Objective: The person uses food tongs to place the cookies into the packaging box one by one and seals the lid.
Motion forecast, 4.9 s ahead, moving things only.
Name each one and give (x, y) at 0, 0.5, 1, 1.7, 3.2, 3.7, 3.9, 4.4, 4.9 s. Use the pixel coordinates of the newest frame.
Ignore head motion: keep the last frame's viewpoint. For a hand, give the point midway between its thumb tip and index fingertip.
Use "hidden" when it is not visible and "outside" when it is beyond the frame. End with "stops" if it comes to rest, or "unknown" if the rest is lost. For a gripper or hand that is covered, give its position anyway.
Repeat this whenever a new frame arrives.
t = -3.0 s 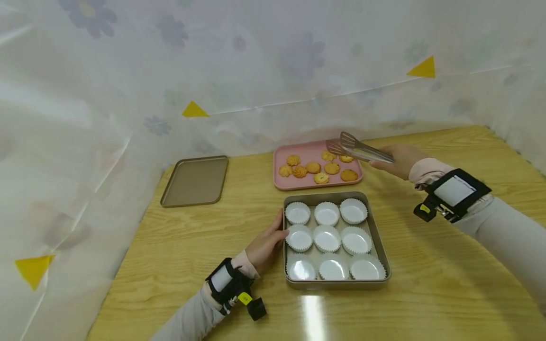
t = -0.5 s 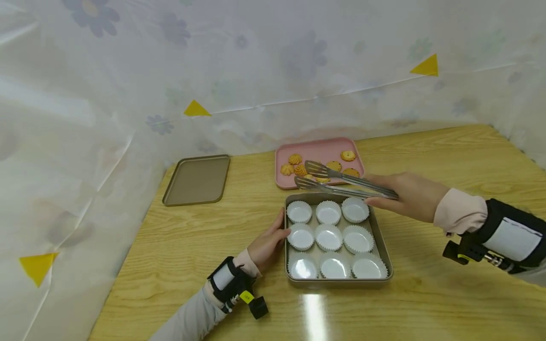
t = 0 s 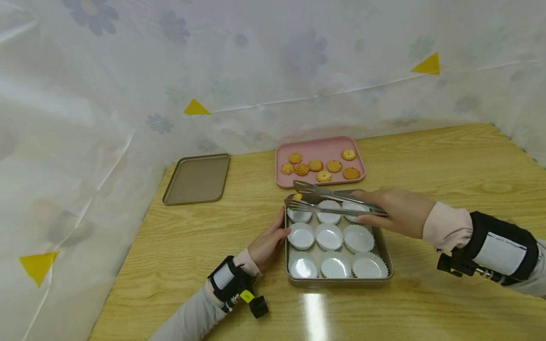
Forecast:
metal food tongs: (336, 203) (334, 208) (335, 212) (335, 212) (350, 175) stops
golden ridged cookie: (297, 197) (295, 204) (298, 207) (299, 208) (296, 212) stops
right hand: (357, 208) (354, 214) (356, 219) (355, 219) (369, 183) stops

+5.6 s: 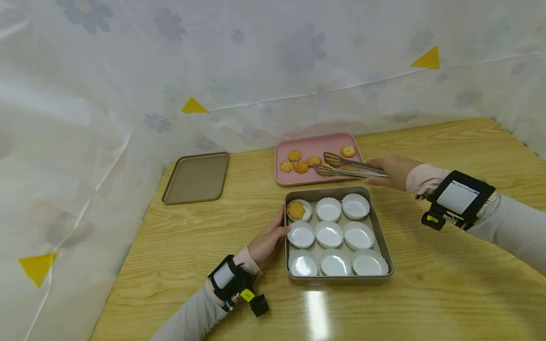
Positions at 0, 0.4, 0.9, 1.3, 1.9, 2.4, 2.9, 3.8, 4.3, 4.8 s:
metal food tongs: (350, 169) (350, 169) (354, 167) (357, 169) (363, 188) (368, 205) stops
pale yellow ring cookie: (325, 169) (326, 168) (327, 164) (325, 166) (323, 182) (326, 201) (327, 205) (329, 207) stops
right hand: (369, 174) (369, 175) (374, 173) (379, 176) (387, 194) (391, 209) stops

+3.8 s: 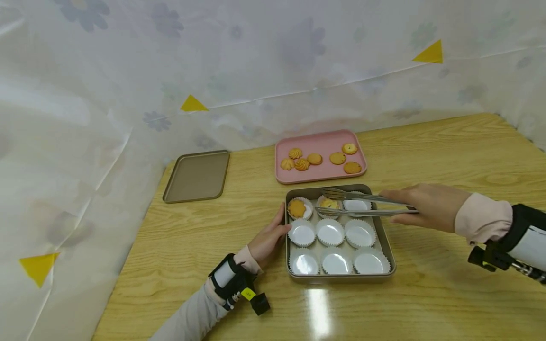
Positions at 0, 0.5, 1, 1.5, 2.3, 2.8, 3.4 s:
metal food tongs: (367, 205) (367, 204) (368, 204) (371, 203) (372, 168) (371, 157) hidden
right hand: (387, 209) (387, 209) (388, 208) (393, 205) (396, 172) (390, 161) unknown

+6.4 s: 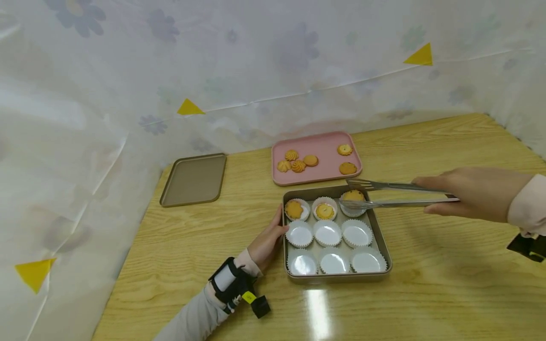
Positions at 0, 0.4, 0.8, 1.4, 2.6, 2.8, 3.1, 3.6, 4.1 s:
metal food tongs: (397, 195) (392, 198) (391, 198) (388, 198) (388, 187) (387, 164) (386, 156) (380, 163) hidden
round speckled cookie: (353, 197) (351, 201) (351, 201) (349, 203) (347, 210) stops
right hand: (422, 200) (414, 201) (413, 201) (410, 202) (410, 186) (410, 167) (407, 160) (398, 166) unknown

